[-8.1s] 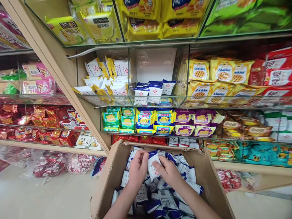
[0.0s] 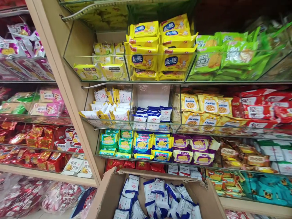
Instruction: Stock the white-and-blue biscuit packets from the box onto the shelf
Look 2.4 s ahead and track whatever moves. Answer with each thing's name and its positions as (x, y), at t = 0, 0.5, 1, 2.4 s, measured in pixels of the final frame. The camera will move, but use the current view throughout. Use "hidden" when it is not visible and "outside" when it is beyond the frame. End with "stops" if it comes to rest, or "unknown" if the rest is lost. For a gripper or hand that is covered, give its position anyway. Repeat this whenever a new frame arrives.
stack of white-and-blue biscuit packets: hidden (155, 205) (159, 217) (161, 213)

